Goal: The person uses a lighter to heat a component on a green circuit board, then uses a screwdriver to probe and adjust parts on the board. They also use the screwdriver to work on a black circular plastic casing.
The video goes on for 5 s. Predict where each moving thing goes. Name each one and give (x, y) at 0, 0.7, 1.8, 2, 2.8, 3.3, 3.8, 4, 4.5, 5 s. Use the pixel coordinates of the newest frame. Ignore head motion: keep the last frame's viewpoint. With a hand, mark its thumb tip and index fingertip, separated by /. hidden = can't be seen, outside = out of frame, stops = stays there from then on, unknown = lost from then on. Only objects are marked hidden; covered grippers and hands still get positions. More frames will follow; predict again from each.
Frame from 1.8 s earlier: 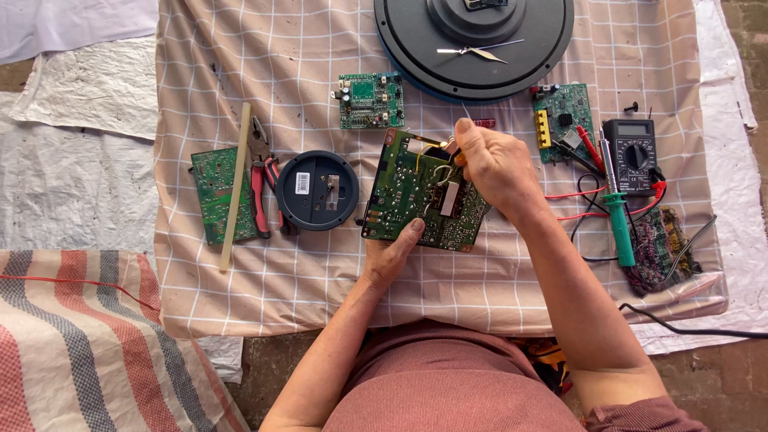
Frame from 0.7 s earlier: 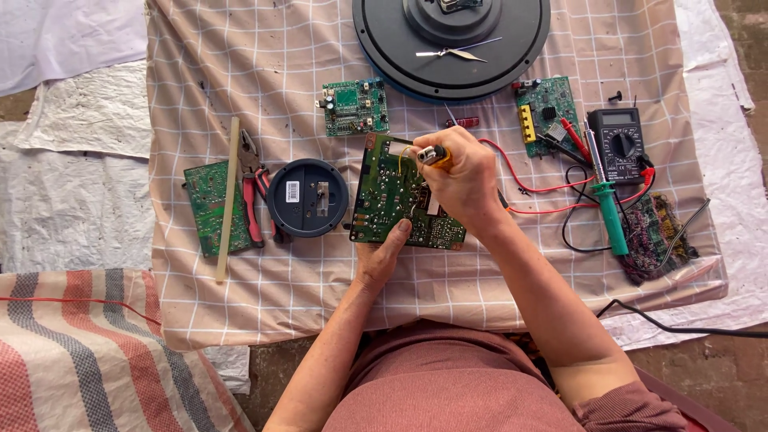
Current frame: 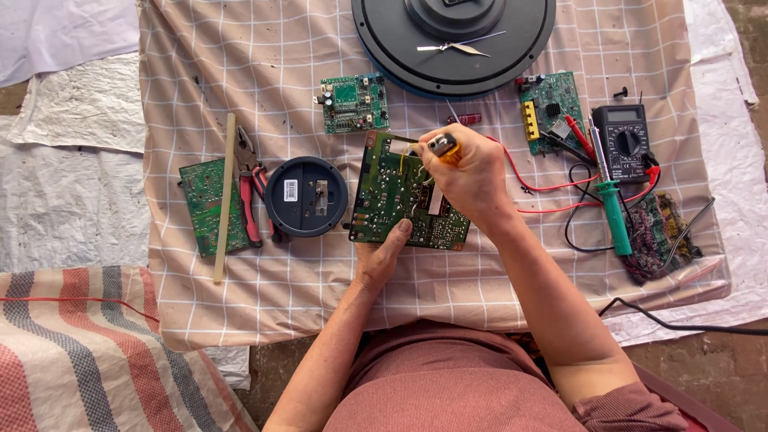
orange lighter: (446, 149) (487, 184) (524, 184) (528, 185) (535, 187) (536, 192) stops
right hand: (421, 150)/(420, 143) (451, 177)/(456, 181) (491, 198)/(480, 179) (493, 195)/(484, 178) (518, 171)/(501, 194) (498, 197)/(491, 184) (499, 201)/(496, 191) (498, 203)/(490, 190) (503, 200)/(500, 191) (500, 199)/(494, 189)

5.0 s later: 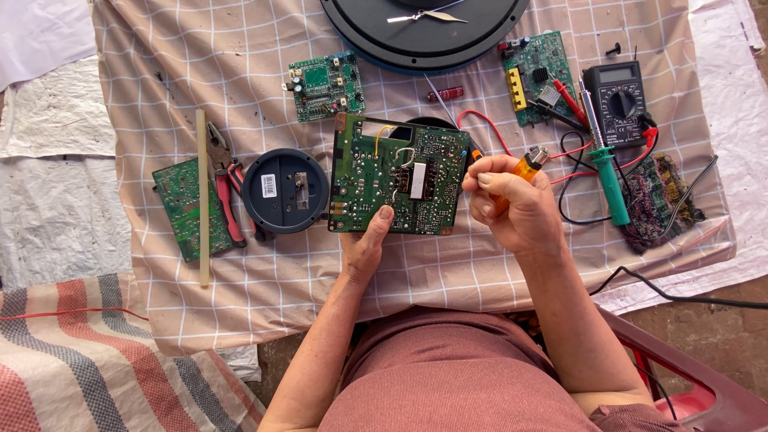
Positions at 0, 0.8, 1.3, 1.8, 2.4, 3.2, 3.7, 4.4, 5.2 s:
orange lighter: (523, 170) (528, 169) (524, 170) (523, 171) (523, 171) (527, 167) (485, 139) (406, 136) (404, 136)
right hand: (480, 180)/(474, 169) (499, 157)/(482, 171) (481, 171)/(478, 166) (482, 175)/(478, 167) (478, 175)/(473, 167) (492, 159)/(483, 172) (455, 149)/(461, 134) (403, 101)/(413, 149) (400, 103)/(413, 151)

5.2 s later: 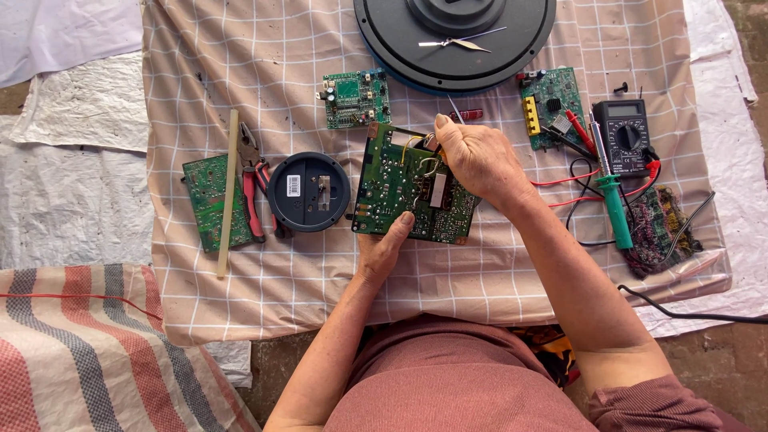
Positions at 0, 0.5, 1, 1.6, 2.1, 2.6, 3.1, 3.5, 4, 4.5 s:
large green circuit board with transformer: (416, 186) (422, 189) (400, 202) (396, 189) (418, 192) (408, 187) (409, 190) (442, 218) (466, 225) (452, 238)
orange lighter: (436, 144) (436, 141) (622, 72) (634, 45) (629, 61) stops
left hand: (413, 212)/(405, 191) (417, 215)/(406, 196) (391, 229)/(374, 209) (384, 219)/(381, 213) (408, 215)/(396, 196) (405, 211)/(391, 193) (406, 218)/(389, 195) (438, 249)/(423, 223) (389, 239)/(380, 222) (423, 214)/(411, 207)
right hand: (435, 114)/(440, 160) (450, 112)/(444, 154) (624, 78)/(629, 70) (645, 65)/(645, 54) (490, 195)/(491, 186) (469, 226)/(469, 216) (477, 221)/(465, 218) (473, 222)/(468, 218) (494, 238)/(497, 228) (465, 251)/(470, 241)

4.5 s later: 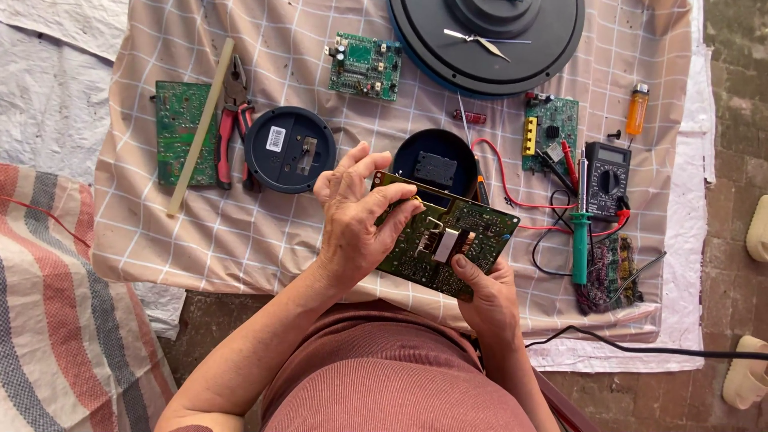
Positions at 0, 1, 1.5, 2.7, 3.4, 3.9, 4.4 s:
large green circuit board with transformer: (439, 235) (443, 232) (437, 232) (424, 214) stops
left hand: (421, 203)/(411, 192) (395, 200)/(386, 191) (396, 210)/(373, 173) (391, 202)/(387, 195) stops
right hand: (449, 252)/(457, 243) (458, 244)/(460, 235) (459, 243)/(460, 240) (516, 233)/(500, 204) (529, 218)/(469, 204) (526, 216)/(468, 206) (502, 218)/(479, 224)

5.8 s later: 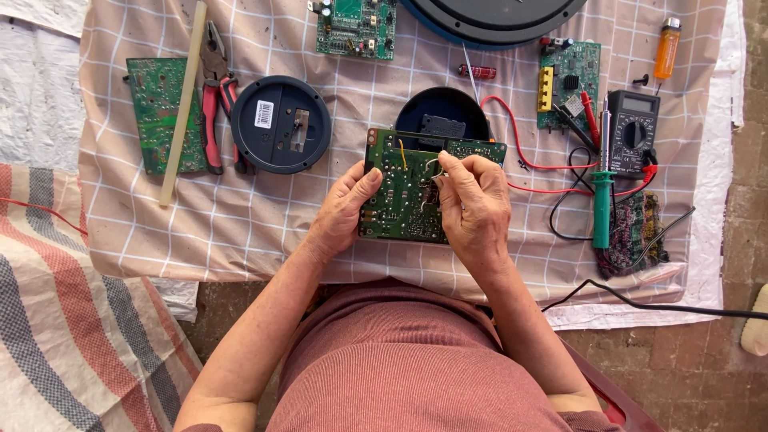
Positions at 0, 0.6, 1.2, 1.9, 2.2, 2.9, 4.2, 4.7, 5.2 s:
large green circuit board with transformer: (430, 186) (431, 188) (430, 188) (431, 189) (430, 190) (439, 152) (444, 147) stops
left hand: (379, 168)/(391, 164) (379, 169)/(391, 164) (378, 168)/(392, 163) (380, 168)/(392, 165) (374, 172)/(385, 166) (402, 127)/(404, 126) (431, 159)/(435, 156) (436, 157)/(433, 161) (435, 160)/(438, 159)
right hand: (442, 176)/(442, 157) (456, 182)/(458, 171) (416, 213)/(426, 201) (422, 209)/(425, 205) (478, 201)/(492, 185) (482, 182)/(485, 167) (513, 180)/(495, 171) stops

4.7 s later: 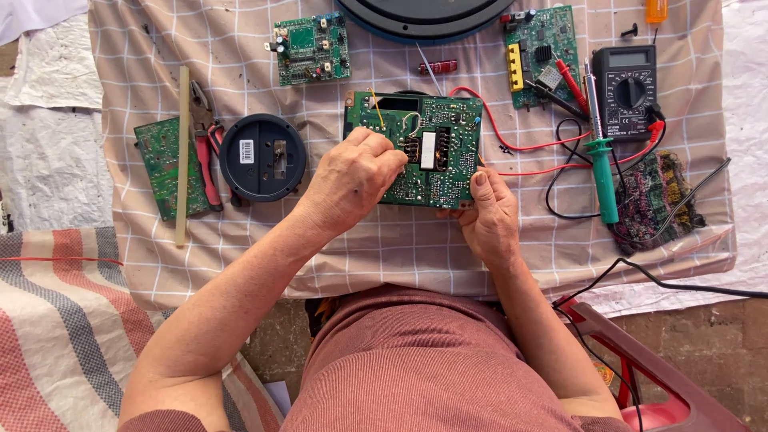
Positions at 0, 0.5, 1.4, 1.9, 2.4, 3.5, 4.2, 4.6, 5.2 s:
orange and black screwdriver: (437, 88) (437, 88) (437, 88) (437, 88) (481, 158) (561, 173) (493, 175) stops
left hand: (397, 161)/(394, 166) (397, 165)/(399, 163) (355, 183)/(334, 154) (346, 182)/(334, 157) (346, 181)/(337, 157) (348, 185)/(333, 155) (377, 194)/(340, 150) (375, 194)/(350, 156) (374, 193)/(353, 156)
right hand: (481, 169)/(462, 164) (481, 171)/(461, 167) (486, 175)/(468, 174) (522, 170)/(526, 165) (474, 173)/(483, 150) (590, 193)/(609, 179) (543, 168)/(530, 168) (540, 161)/(524, 166) (533, 164)/(515, 168)

